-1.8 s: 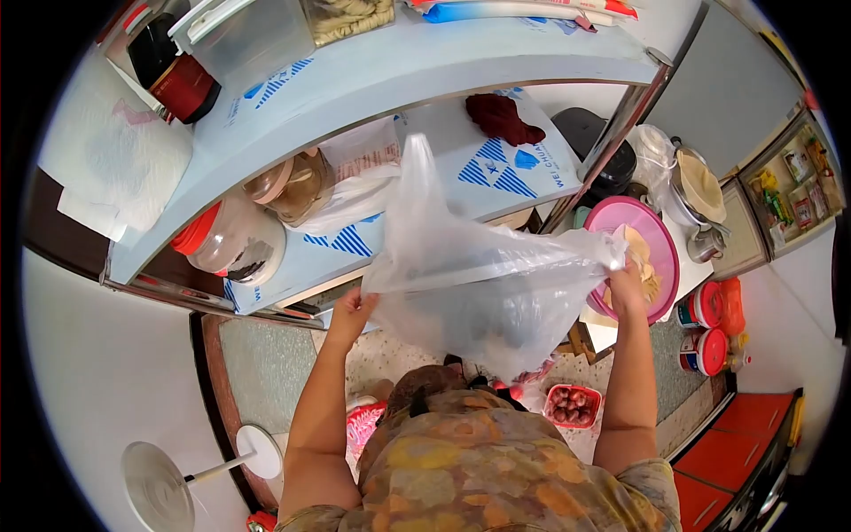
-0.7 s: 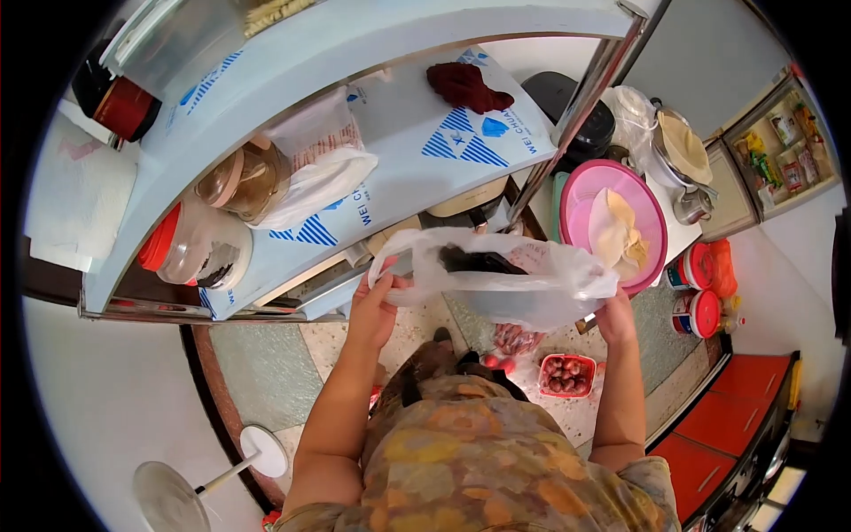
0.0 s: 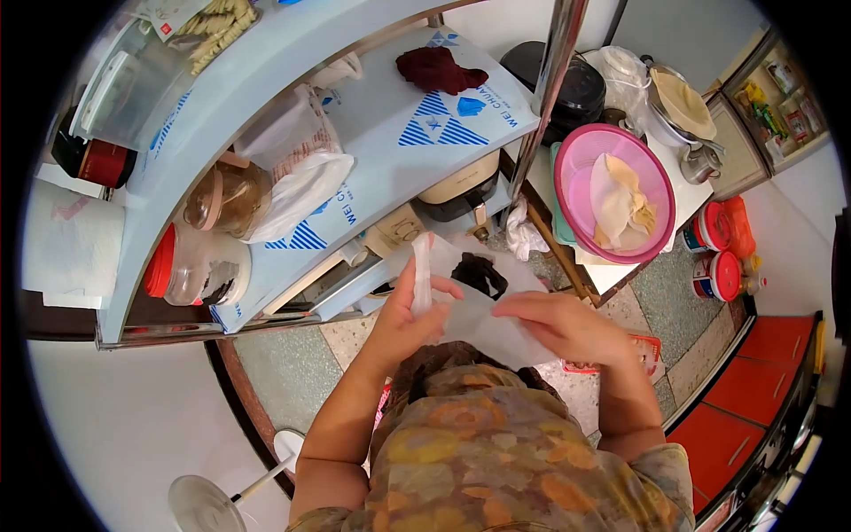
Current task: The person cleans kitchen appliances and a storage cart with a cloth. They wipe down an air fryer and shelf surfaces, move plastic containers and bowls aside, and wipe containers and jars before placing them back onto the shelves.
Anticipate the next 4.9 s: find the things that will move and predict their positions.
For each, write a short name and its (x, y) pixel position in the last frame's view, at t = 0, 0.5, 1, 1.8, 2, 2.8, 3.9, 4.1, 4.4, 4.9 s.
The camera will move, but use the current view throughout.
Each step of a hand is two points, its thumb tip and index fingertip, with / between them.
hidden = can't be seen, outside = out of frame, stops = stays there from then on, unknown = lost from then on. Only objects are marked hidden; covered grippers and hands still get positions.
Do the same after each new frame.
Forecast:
translucent white plastic bag: (479, 306) (467, 303) (480, 307) (399, 327) (380, 352) (265, 400) (259, 430) (251, 414) (233, 390) (186, 349)
left hand: (447, 308)/(429, 242) (432, 309)/(413, 242) (416, 310)/(413, 263) (355, 366)/(331, 324) (342, 401)/(328, 353) (318, 426)/(301, 395) (265, 439)/(265, 433) (250, 422)/(254, 406) (225, 396)/(234, 383) (178, 357)/(183, 344)
right hand: (535, 328)/(503, 308) (474, 290)/(476, 264) (505, 279)/(497, 274) (449, 387)/(425, 322) (431, 327)/(420, 272) (256, 426)/(261, 420) (276, 441)/(237, 422) (260, 416)/(237, 408) (231, 392)/(223, 385) (185, 366)/(184, 351)

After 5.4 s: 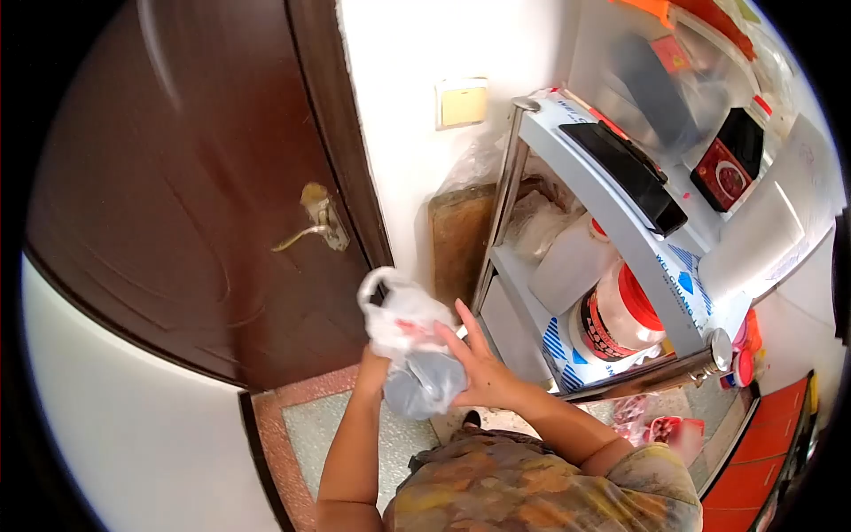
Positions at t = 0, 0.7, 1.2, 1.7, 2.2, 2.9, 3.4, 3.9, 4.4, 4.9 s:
translucent white plastic bag: (412, 348) (459, 237) (485, 154) (495, 185) (480, 190) hidden hidden hidden hidden hidden
left hand: (398, 333)/(398, 314) (452, 277)/(438, 243) (474, 174)/(474, 141) (481, 195)/(502, 168) (431, 291)/(421, 302) (422, 375)/(427, 372) (440, 414)/(445, 412) (477, 434)/(475, 423) (661, 370)/(658, 368) (700, 309)/(702, 307)
right hand: (446, 393)/(440, 329) (471, 271)/(485, 246) (480, 375)/(486, 351) (511, 408)/(513, 394) (535, 458)/(539, 449) (652, 390)/(651, 386) (679, 362)/(676, 356) (708, 285)/(715, 269) (682, 234)/(683, 219) (700, 244)/(700, 233)

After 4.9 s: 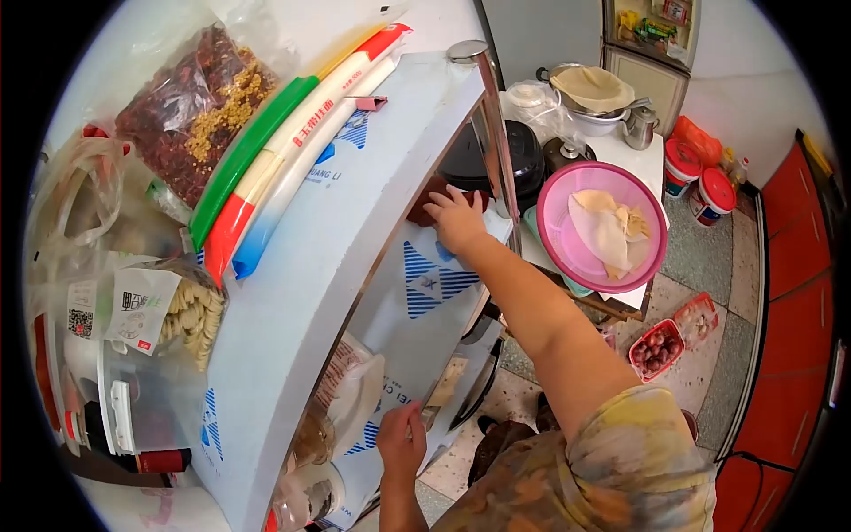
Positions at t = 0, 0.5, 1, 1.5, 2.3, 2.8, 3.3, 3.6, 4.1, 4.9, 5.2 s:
dark red cloth: (436, 205) (448, 232) (445, 226) (443, 220) (432, 295) (406, 315) hidden hidden hidden hidden (378, 328)
left hand: (412, 416)/(417, 407) (424, 386)/(423, 365) (431, 386)/(423, 361) (432, 386)/(422, 361) (429, 387)/(420, 362) (432, 387)/(419, 371) stops
right hand: (439, 224)/(429, 207) (462, 262)/(447, 239) (448, 257)/(437, 237) (450, 250)/(438, 231) (461, 317)/(450, 304) (432, 330)/(415, 322) (381, 199)/(379, 189) (368, 262)/(351, 257) (329, 267)/(320, 258) (333, 285)/(317, 281) (381, 310)/(361, 317)

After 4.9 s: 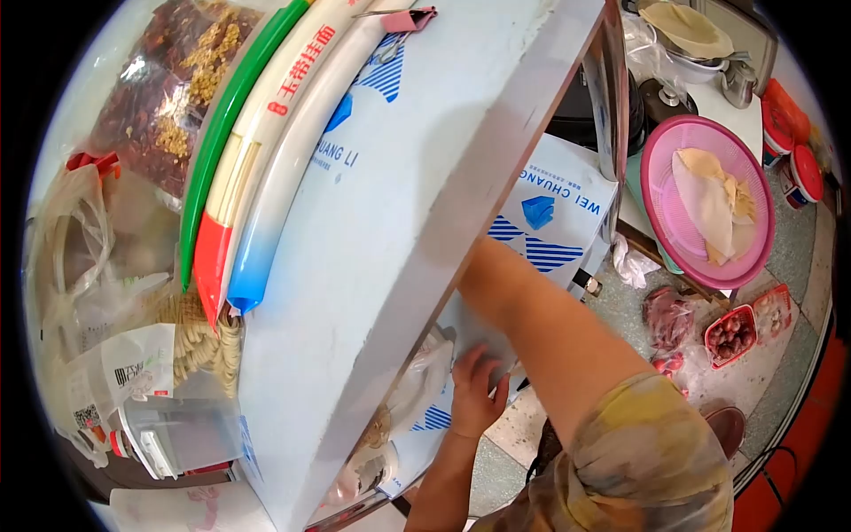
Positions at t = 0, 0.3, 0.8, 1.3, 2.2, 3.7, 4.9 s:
dark red cloth: hidden (449, 301) (456, 285) (484, 375) (528, 311) stops
glass jar with pinkish-beige lid: (376, 426) (376, 426) (376, 426) (376, 426) (376, 426) (348, 426) (347, 422)
left hand: (506, 377)/(496, 362) (503, 377)/(495, 365) (503, 379)/(496, 367) (469, 443)/(467, 433) (404, 452)/(365, 447) (383, 443)/(351, 436) (363, 427)/(337, 423)
right hand: (398, 245)/(380, 240) (453, 281)/(430, 287) (469, 283)/(438, 280) (528, 384)/(495, 376) (406, 353)/(411, 311) (518, 147)/(528, 154) (417, 430)/(400, 414)

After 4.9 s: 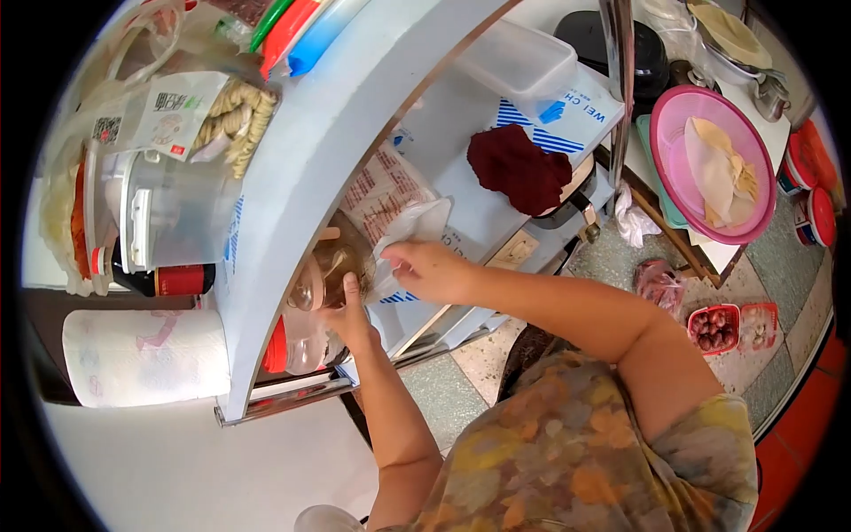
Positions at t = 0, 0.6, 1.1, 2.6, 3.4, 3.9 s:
glass jar with pinkish-beige lid: (331, 267) (320, 277) (326, 268) (466, 190) (528, 65) (531, 55)
left hand: (346, 276)/(321, 274) (343, 294)/(329, 283) (330, 301)/(328, 282) (459, 261)/(447, 229) (510, 110)/(502, 96) (522, 106)/(508, 88)
right hand: (400, 273)/(387, 256) (352, 265)/(358, 256) (339, 242)/(349, 243) (527, 183)/(512, 172) (569, 65)/(554, 70) (587, 66)/(576, 84)

